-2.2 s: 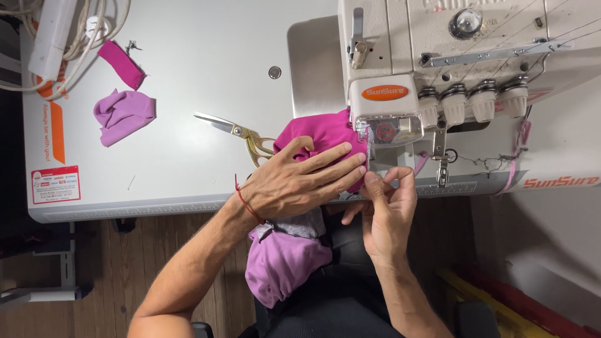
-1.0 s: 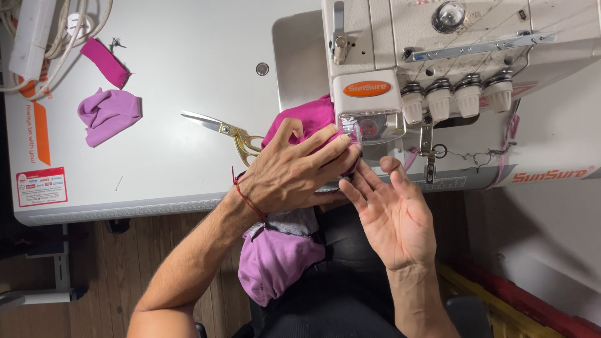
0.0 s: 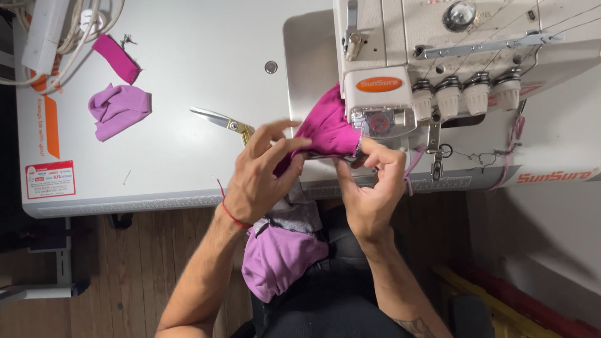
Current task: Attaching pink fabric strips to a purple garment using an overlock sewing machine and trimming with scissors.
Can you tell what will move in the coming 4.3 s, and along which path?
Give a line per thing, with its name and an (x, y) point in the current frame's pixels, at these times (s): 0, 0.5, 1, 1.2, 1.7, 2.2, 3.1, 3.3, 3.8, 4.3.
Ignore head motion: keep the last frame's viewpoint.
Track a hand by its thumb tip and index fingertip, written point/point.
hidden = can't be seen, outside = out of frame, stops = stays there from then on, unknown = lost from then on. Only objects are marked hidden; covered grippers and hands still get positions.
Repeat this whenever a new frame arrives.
purple garment with grey and magenta sleeves: (293, 208) (293, 229) (295, 216) (297, 215) (297, 218) (299, 216) (297, 209) (297, 208) (294, 207) (291, 202)
left hand: (302, 152)/(312, 140) (323, 164)/(360, 156) (348, 164)/(359, 157) (349, 165)/(360, 156) (350, 164)/(366, 154) (348, 163)/(365, 155) (349, 154)/(358, 144) (347, 154)/(358, 143) (348, 156)/(355, 138) (346, 160)/(355, 133)
right hand: (339, 153)/(372, 167) (357, 178)/(368, 175) (361, 185)/(384, 173) (354, 172)/(358, 175) (360, 175)/(361, 182) (362, 166)/(365, 180) (361, 154)/(362, 155) (362, 154)/(364, 150) (358, 160)/(365, 145) (354, 161)/(363, 137)

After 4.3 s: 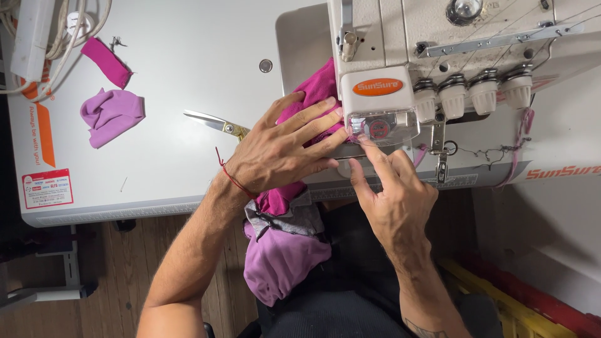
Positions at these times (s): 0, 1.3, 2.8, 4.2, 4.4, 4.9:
purple garment with grey and magenta sleeves: (286, 208) (281, 202) (266, 241) (241, 232) (214, 253) outside
gold-handled scissors: (230, 129) (230, 129) (245, 207) (265, 187) (232, 170) (197, 155)
left hand: (343, 162)/(352, 134) (327, 114)/(317, 111) (281, 92)/(291, 68) (181, 154)/(145, 122) (168, 211)/(171, 201) (117, 336)/(127, 324)
right hand: (352, 161)/(361, 136) (315, 201)/(322, 185) (272, 202)/(280, 193) (280, 226)/(270, 202) (249, 208)/(265, 173) (226, 172)/(231, 159)

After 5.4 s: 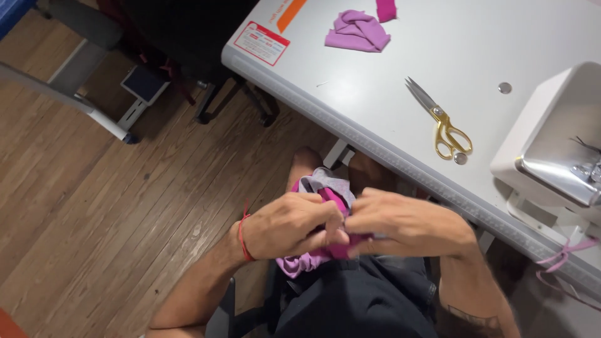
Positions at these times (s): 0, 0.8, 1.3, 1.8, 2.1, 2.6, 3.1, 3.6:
purple garment with grey and magenta sleeves: (324, 207) (272, 235) (261, 227) (247, 251) (250, 253) (272, 233) (317, 247) (313, 244)
left hand: (347, 236)/(334, 231) (282, 208)/(277, 198) (165, 177)/(162, 179) (194, 197)/(140, 158) (242, 217)/(218, 171) (267, 211)/(256, 194) (290, 238)/(290, 240) (310, 194)/(306, 191)
right hand: (348, 255)/(331, 244) (297, 200)/(299, 147) (281, 185)/(296, 202) (256, 218)/(255, 195) (268, 180)/(275, 196) (371, 90)/(384, 118) (460, 183)/(477, 183) (338, 228)/(348, 210)

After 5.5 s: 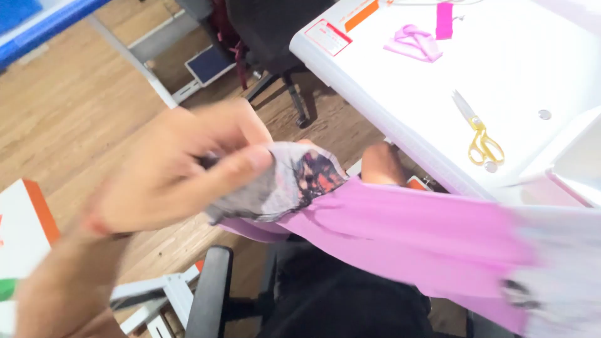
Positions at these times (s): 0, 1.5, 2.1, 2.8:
purple garment with grey and magenta sleeves: (404, 239) (338, 210) (338, 220) (338, 218)
left hand: (269, 156)/(265, 169) (279, 161)/(280, 167) (295, 172)/(291, 168) (286, 169)/(283, 170)

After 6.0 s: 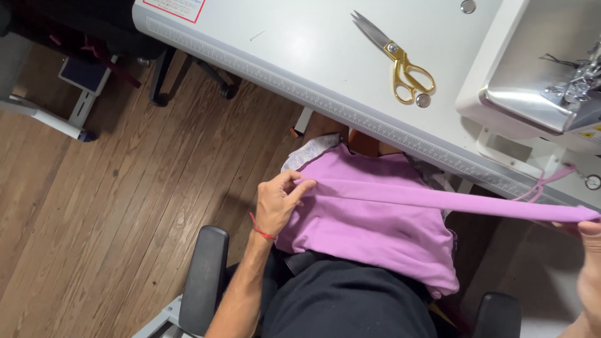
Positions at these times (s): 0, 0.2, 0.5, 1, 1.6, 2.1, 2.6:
light purple fabric strip: (441, 200) (418, 193) (376, 191) (350, 182) (365, 185) (356, 178) (373, 194)
left hand: (312, 181)/(309, 185) (290, 177)/(290, 178) (248, 164)/(255, 162) (267, 173)/(268, 165) (351, 190)/(339, 195) (349, 195)/(365, 180) (363, 198)/(360, 188)

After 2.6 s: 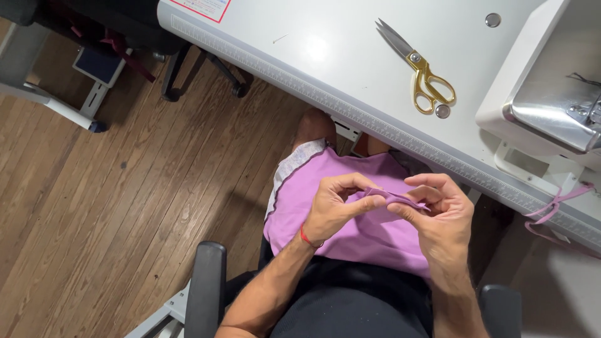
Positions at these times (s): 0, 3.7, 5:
light purple fabric strip: (393, 199) (476, 196) (519, 206)
left hand: (384, 202)/(381, 192) (401, 177)/(401, 146) (521, 185)/(528, 178)
right hand: (386, 205)/(408, 178) (525, 186)/(550, 181) (543, 219)/(552, 213)

